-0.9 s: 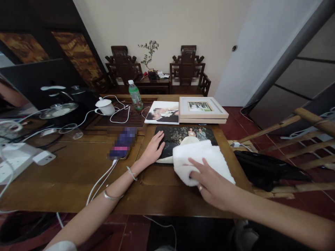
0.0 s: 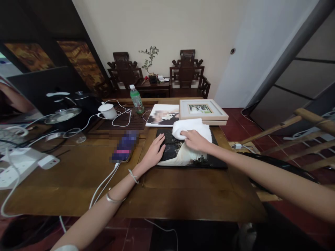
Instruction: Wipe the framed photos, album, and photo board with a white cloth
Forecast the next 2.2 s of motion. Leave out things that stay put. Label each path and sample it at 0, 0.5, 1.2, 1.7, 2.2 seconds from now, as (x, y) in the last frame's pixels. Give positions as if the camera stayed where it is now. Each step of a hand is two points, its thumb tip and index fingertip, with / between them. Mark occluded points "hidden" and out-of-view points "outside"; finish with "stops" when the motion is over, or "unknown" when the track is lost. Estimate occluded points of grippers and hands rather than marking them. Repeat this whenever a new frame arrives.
white cloth: (191, 130) (196, 167) (189, 131) (193, 166) (185, 130)
right hand: (189, 139)/(181, 138) (200, 196)/(184, 191) (185, 140)/(177, 139) (193, 190)/(180, 187) (180, 139)/(173, 137)

